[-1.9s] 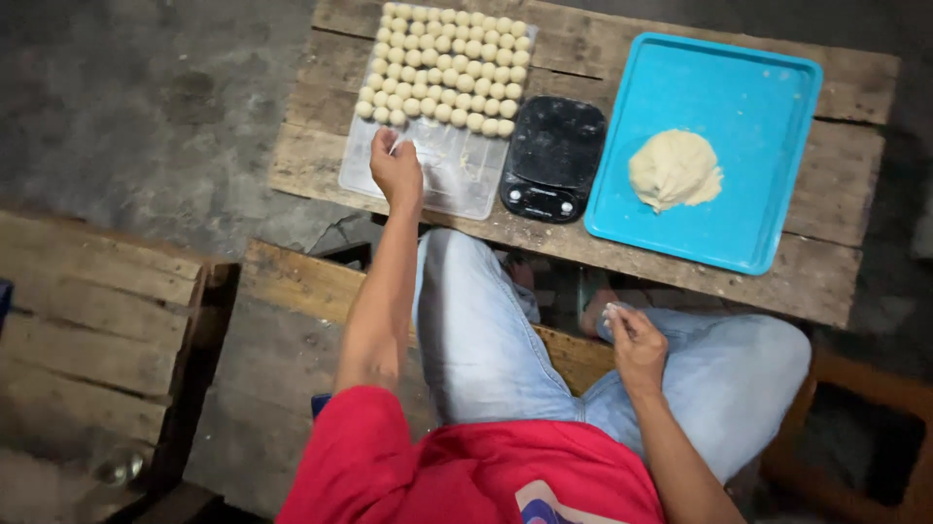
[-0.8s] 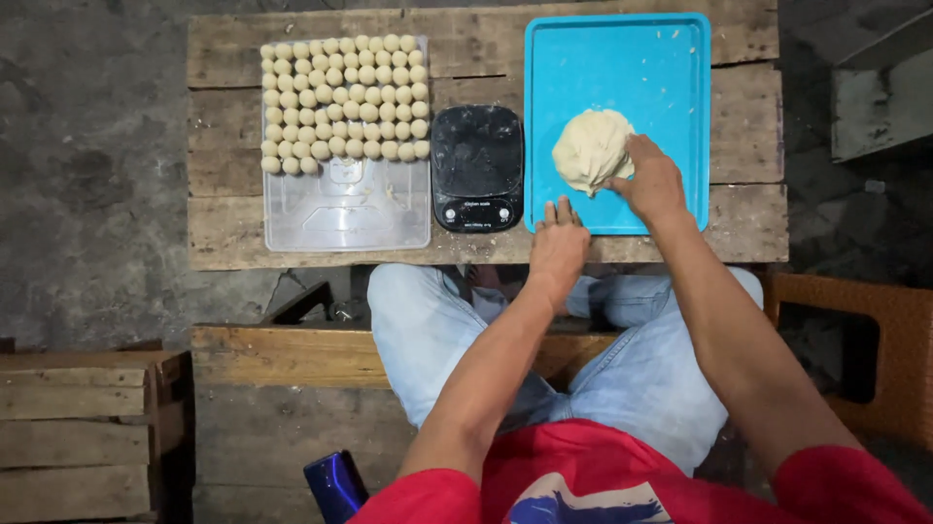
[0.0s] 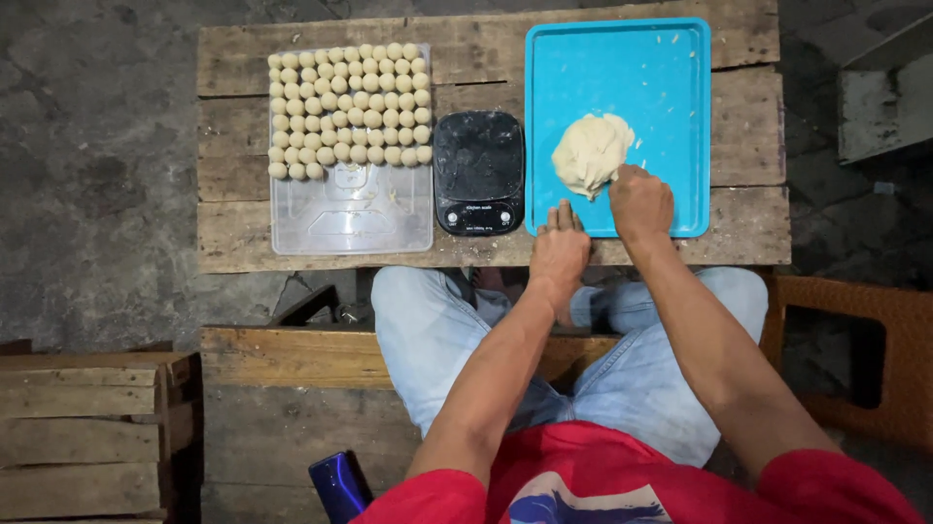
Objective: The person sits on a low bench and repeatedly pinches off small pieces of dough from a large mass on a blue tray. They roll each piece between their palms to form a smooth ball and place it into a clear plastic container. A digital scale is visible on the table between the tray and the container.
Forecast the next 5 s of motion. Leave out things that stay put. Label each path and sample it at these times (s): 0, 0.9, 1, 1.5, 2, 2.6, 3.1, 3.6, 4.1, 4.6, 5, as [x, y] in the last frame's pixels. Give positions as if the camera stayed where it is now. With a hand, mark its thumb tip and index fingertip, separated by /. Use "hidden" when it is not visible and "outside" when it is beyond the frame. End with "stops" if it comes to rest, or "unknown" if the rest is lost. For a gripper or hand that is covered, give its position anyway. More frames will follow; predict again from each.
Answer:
small dough piece: [618, 175] [577, 264] [565, 287] [524, 285] [527, 295] [524, 285] [522, 290] [521, 282] [482, 165] stops
small dough scrap: hidden hidden hidden hidden hidden hidden hidden [565, 273] [560, 319] [568, 309] [556, 324]
left hand: [575, 234]/[574, 215] [581, 300]/[572, 260] [567, 304]/[558, 279] [516, 292]/[516, 278] [522, 306]/[521, 289] [516, 299]/[513, 276] [523, 300]/[516, 283] [523, 294]/[514, 270] [484, 167]/[473, 164] [551, 293]/[550, 269] [560, 325]/[558, 311]
right hand: [622, 185]/[625, 180] [584, 272]/[582, 260] [573, 292]/[566, 281] [542, 311]/[556, 278] [542, 296]/[551, 279] [554, 278]/[558, 267] [531, 292]/[538, 280] [562, 280]/[571, 269] [560, 324]/[564, 310] [567, 309]/[570, 299] [560, 318]/[561, 311]

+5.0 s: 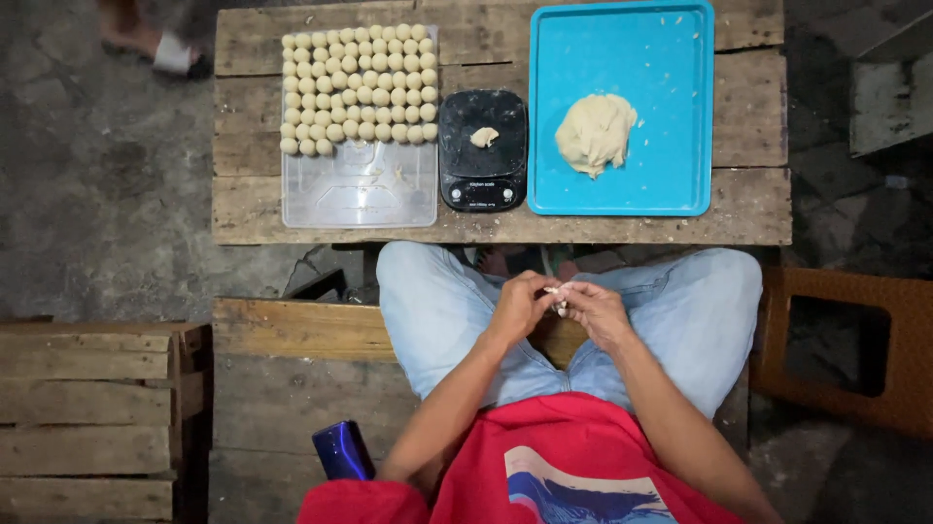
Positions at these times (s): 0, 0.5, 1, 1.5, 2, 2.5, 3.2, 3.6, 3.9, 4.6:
small dough piece: [484, 137] [484, 137] [484, 137] [484, 137] [484, 137] [484, 137] [479, 144] [482, 266] hidden hidden
small dough scrap: [558, 298] [568, 294] [560, 292] [566, 280] [608, 133] hidden hidden hidden hidden hidden
left hand: [561, 298]/[560, 284] [537, 282]/[535, 272] [482, 140]/[472, 130] [483, 170]/[463, 135] [553, 288]/[559, 274] [550, 281]/[552, 269] [541, 276]/[544, 263] [450, 248]/[479, 237] [478, 250]/[501, 243] [490, 268]/[527, 247]
right hand: [563, 293]/[564, 287] [571, 293]/[570, 283] [574, 289]/[568, 281] [569, 282]/[571, 266] [609, 135]/[614, 124] [557, 131]/[557, 120] [480, 151]/[484, 139] [487, 269]/[490, 256] [469, 299]/[469, 279] [486, 312]/[475, 248]

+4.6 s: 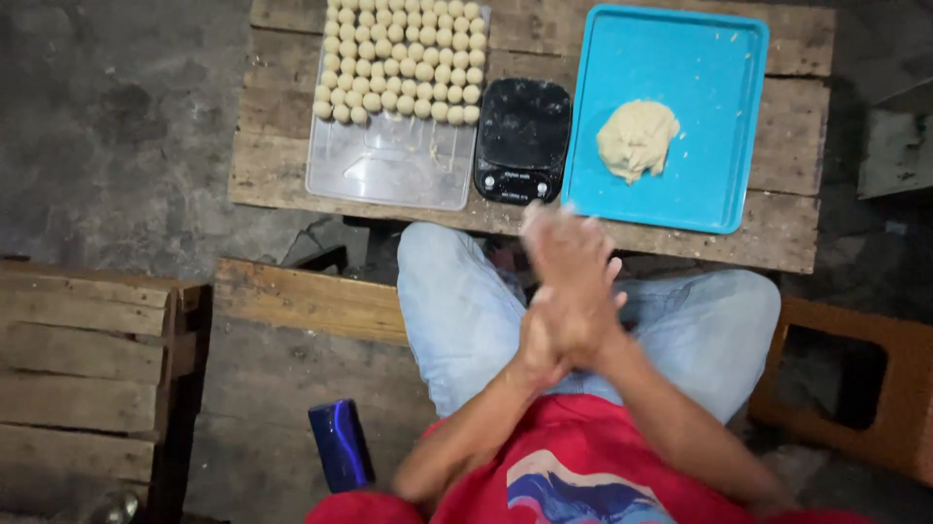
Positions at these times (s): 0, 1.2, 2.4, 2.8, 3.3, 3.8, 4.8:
small dough piece: hidden hidden hidden [592, 295] [497, 223] [379, 126] [377, 119]
left hand: [527, 262]/[569, 244] [539, 250]/[582, 236] [574, 255]/[598, 236] [590, 270]/[600, 270] [510, 224]/[499, 212] [388, 132]/[370, 118] [427, 137]/[419, 123]
right hand: [532, 304]/[528, 238] [537, 328]/[535, 265] [574, 285]/[571, 229] [595, 261]/[601, 213] [593, 286]/[587, 275] [593, 284]/[584, 280] [588, 289]/[587, 283]

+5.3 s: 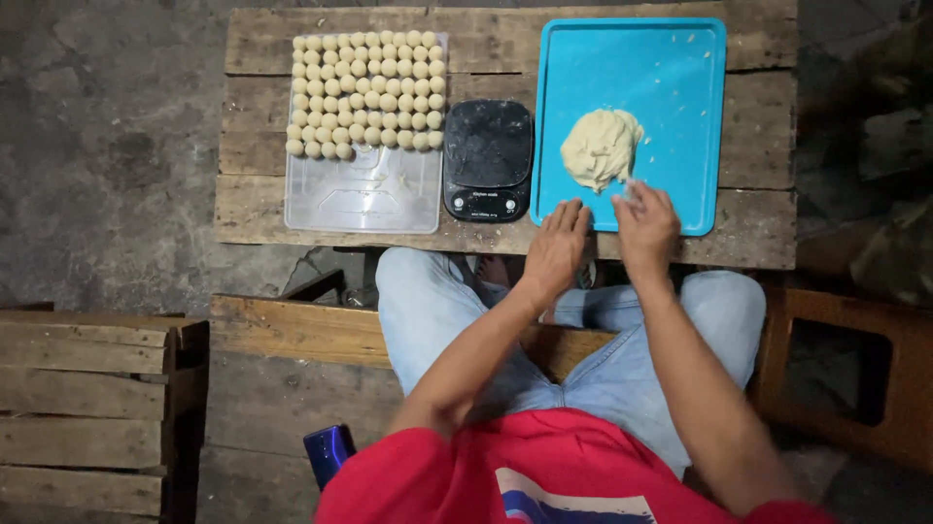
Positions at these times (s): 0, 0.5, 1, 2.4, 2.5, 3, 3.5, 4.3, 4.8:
small dough piece: hidden hidden [607, 198] [601, 229] [600, 246] [575, 273] [552, 298] [503, 212] [482, 149]
left hand: [586, 242]/[586, 211] [581, 223]/[584, 213] [579, 223]/[585, 213] [576, 228]/[582, 217] [579, 234]/[584, 220] [557, 307]/[570, 292] [556, 302]/[553, 284] [514, 220]/[506, 211] [487, 146]/[482, 135]
right hand: [612, 200]/[628, 184] [610, 171]/[623, 157] [605, 205]/[611, 196] [603, 231]/[613, 221] [603, 246]/[611, 239] [591, 293]/[569, 298] [558, 310]/[564, 295] [576, 293]/[573, 282] [576, 293]/[574, 283]

